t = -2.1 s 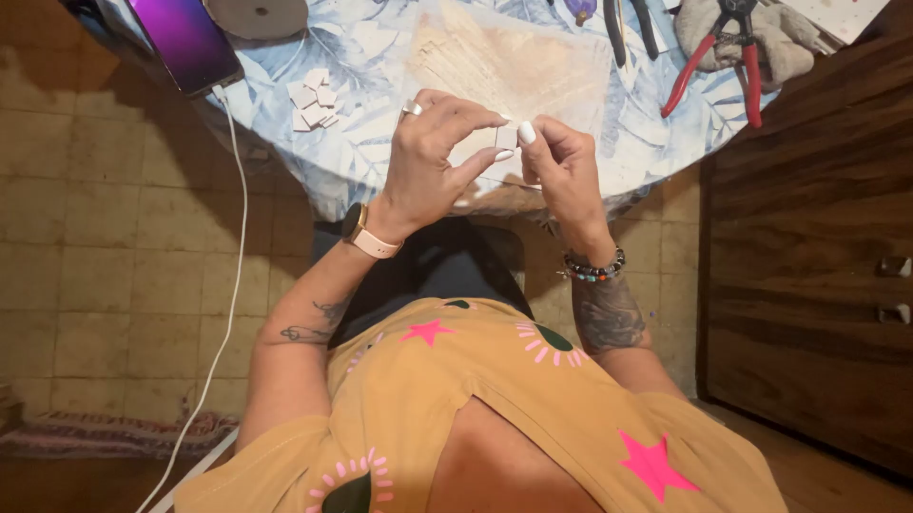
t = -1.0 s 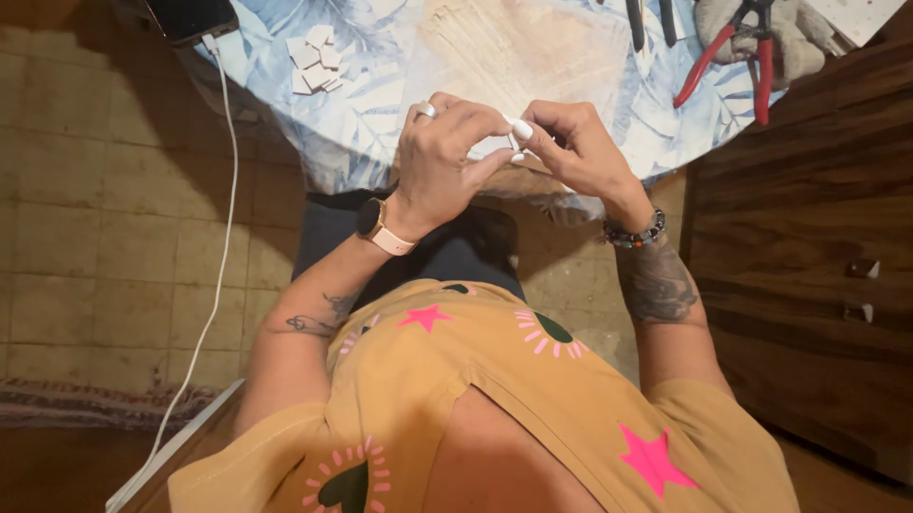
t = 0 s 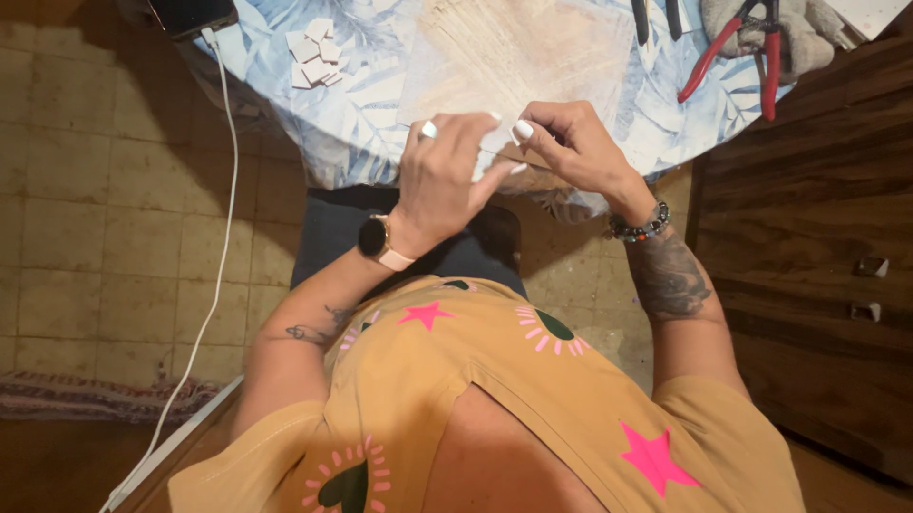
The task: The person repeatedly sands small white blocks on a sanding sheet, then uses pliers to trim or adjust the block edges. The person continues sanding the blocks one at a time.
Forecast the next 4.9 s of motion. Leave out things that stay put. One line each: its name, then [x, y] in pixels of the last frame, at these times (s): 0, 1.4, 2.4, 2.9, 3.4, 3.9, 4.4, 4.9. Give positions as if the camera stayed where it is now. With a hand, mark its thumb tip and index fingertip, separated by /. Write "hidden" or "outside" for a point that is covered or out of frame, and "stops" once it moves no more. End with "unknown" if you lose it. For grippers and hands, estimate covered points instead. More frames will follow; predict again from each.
small white square tile: [515, 135] hidden hidden hidden hidden hidden [526, 150] [525, 154]
left hand: [513, 165]/[497, 125] [490, 140]/[505, 130] [488, 135]/[500, 127] [486, 137]/[498, 132] [482, 138]/[495, 131] [493, 142]/[502, 125] [521, 174]/[519, 121] [521, 169]/[523, 143]
right hand: [516, 127]/[517, 149] [467, 49]/[485, 56] [547, 129]/[551, 134] [446, 38]/[463, 47] [450, 47]/[463, 46] [580, 157]/[589, 157] [532, 145]/[531, 173] [528, 145]/[529, 169]

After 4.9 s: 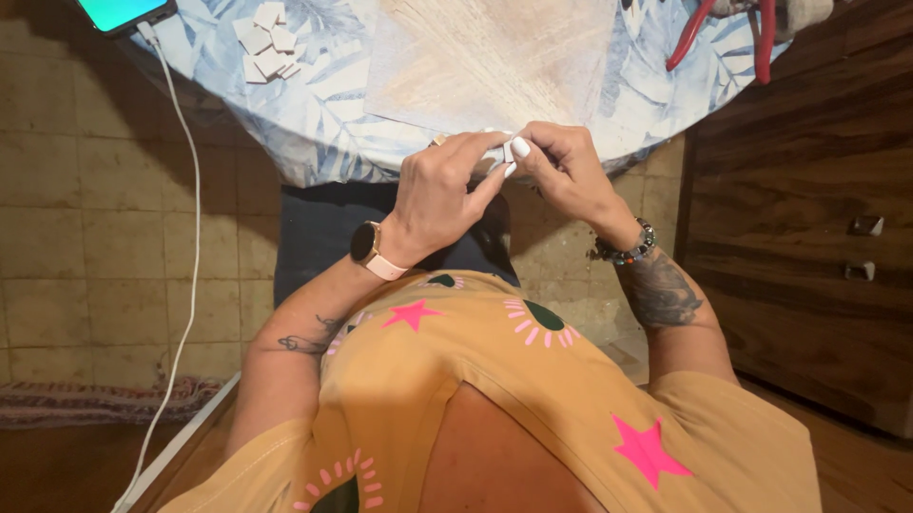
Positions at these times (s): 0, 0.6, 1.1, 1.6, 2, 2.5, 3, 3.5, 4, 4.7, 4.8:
small white square tile: [509, 151] hidden hidden hidden [530, 142] [520, 143] hidden hidden hidden [531, 156] [531, 161]
left hand: [506, 167]/[506, 140] [504, 189]/[490, 123] [492, 206]/[486, 129] [504, 180]/[484, 126] [510, 167]/[530, 125] [511, 146]/[514, 133] [507, 191]/[494, 129] [498, 201]/[488, 129] [495, 199]/[490, 130] [501, 166]/[506, 122] [497, 165]/[512, 123]
right hand: [511, 142]/[514, 166] [547, 145]/[552, 144] unknown

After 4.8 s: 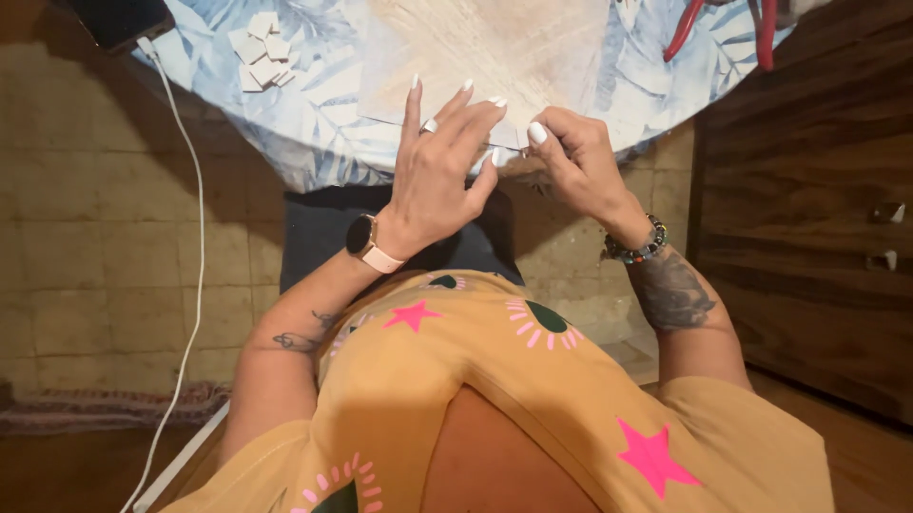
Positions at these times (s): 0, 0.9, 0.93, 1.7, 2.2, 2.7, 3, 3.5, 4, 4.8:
left hand: [490, 155]/[503, 110] [505, 153]/[505, 130] [505, 153]/[504, 131] [494, 204]/[492, 127] [485, 208]/[490, 125] [487, 207]/[490, 123] [488, 216]/[488, 125] [490, 212]/[492, 125] [500, 167]/[510, 108] [510, 153]/[510, 133]
right hand: [533, 126]/[535, 152] [526, 129]/[524, 154] [522, 133]/[520, 156] [514, 96]/[532, 103] [536, 112]/[545, 113] unknown

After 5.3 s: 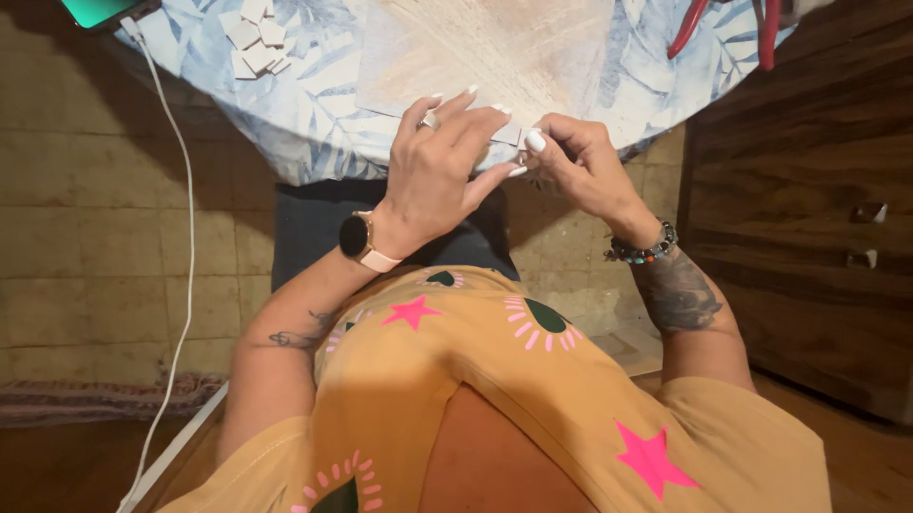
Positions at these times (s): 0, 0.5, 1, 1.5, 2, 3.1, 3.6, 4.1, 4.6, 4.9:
left hand: [512, 164]/[504, 122] [502, 197]/[496, 128] [496, 198]/[495, 124] [490, 197]/[495, 124] [489, 195]/[491, 123] [518, 163]/[520, 118] [521, 158]/[528, 123] [515, 176]/[514, 121] [503, 188]/[501, 124] [501, 188]/[499, 124]
right hand: [528, 135]/[530, 163] [508, 89]/[527, 99] [546, 131]/[554, 122] outside/[445, 5] [436, 5]/[453, 13] [531, 127]/[514, 151] [546, 129]/[537, 167] [532, 138]/[537, 149] [456, 15]/[465, 23] [504, 80]/[519, 87]

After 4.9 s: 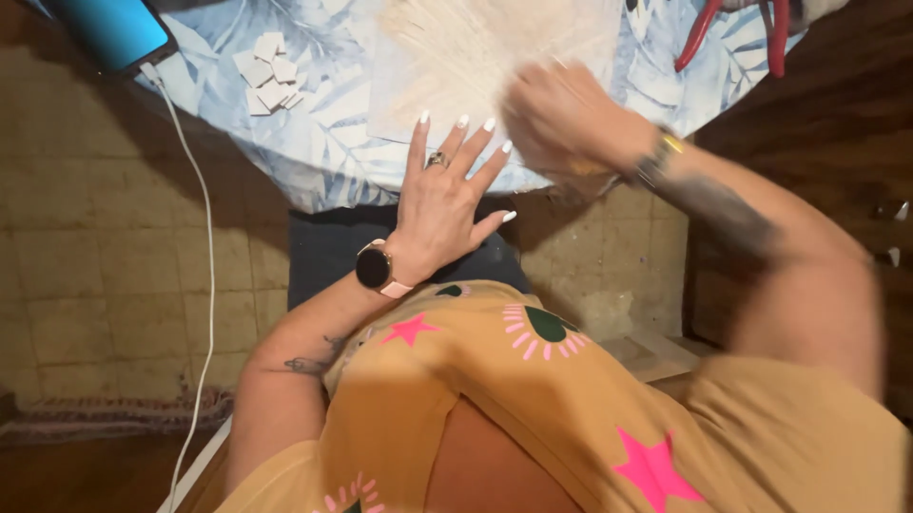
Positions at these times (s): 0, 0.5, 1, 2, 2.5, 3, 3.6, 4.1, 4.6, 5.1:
small white square tile: [514, 163] [501, 164] [478, 173] [454, 206] [451, 205] [275, 86] hidden hidden [305, 66] [305, 66]
small white square tile: hidden hidden hidden hidden hidden hidden hidden hidden outside [445, 36]
left hand: [509, 209]/[505, 147] [497, 202]/[489, 132] [483, 209]/[482, 158] [459, 221]/[455, 191] [456, 220]/[451, 188] [280, 103]/[258, 86] unknown
right hand: [508, 100]/[523, 106] [513, 163]/[502, 181] [499, 185]/[490, 198] [480, 184]/[465, 218] [491, 183]/[457, 212] [486, 184]/[451, 203] [509, 172]/[469, 196] [546, 159]/[504, 186] [553, 144]/[513, 170] [521, 172]/[485, 194]

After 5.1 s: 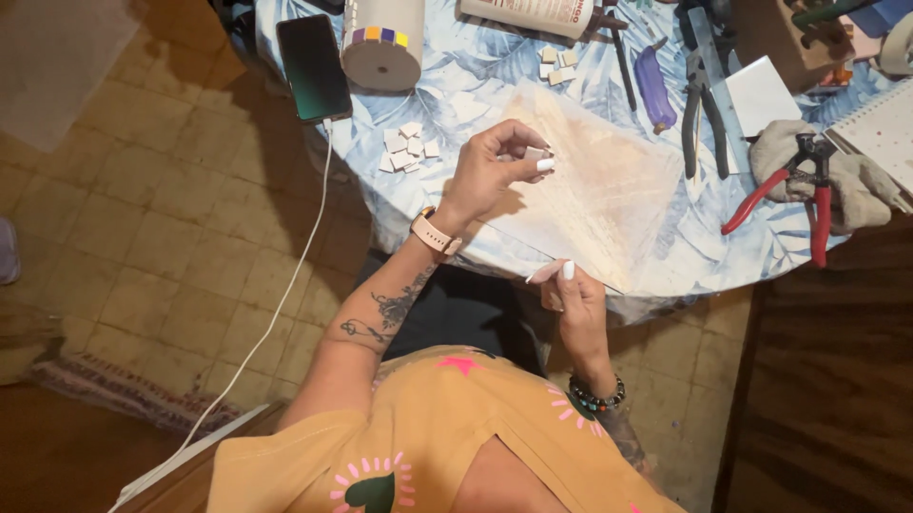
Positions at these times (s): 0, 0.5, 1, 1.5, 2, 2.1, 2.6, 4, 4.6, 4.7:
small white square tile: [538, 154] [529, 143] [519, 131] [516, 138] [576, 199] [584, 213] [578, 232] hidden hidden hidden
left hand: [552, 164]/[546, 138] [539, 139]/[535, 129] [483, 101]/[528, 118] [478, 104]/[528, 122] [565, 194]/[577, 178] [575, 211]/[590, 196] [573, 245]/[587, 219] [551, 307]/[557, 251] [546, 311]/[556, 249] [546, 315]/[556, 251]
right hand: [568, 266]/[534, 277] [568, 271]/[534, 281] [565, 271]/[532, 288] [561, 273]/[529, 290] [576, 238]/[550, 237] [583, 231]/[556, 234] [585, 232]/[564, 247] [604, 258]/[610, 257] [581, 226]/[589, 220] [604, 257]/[610, 257]

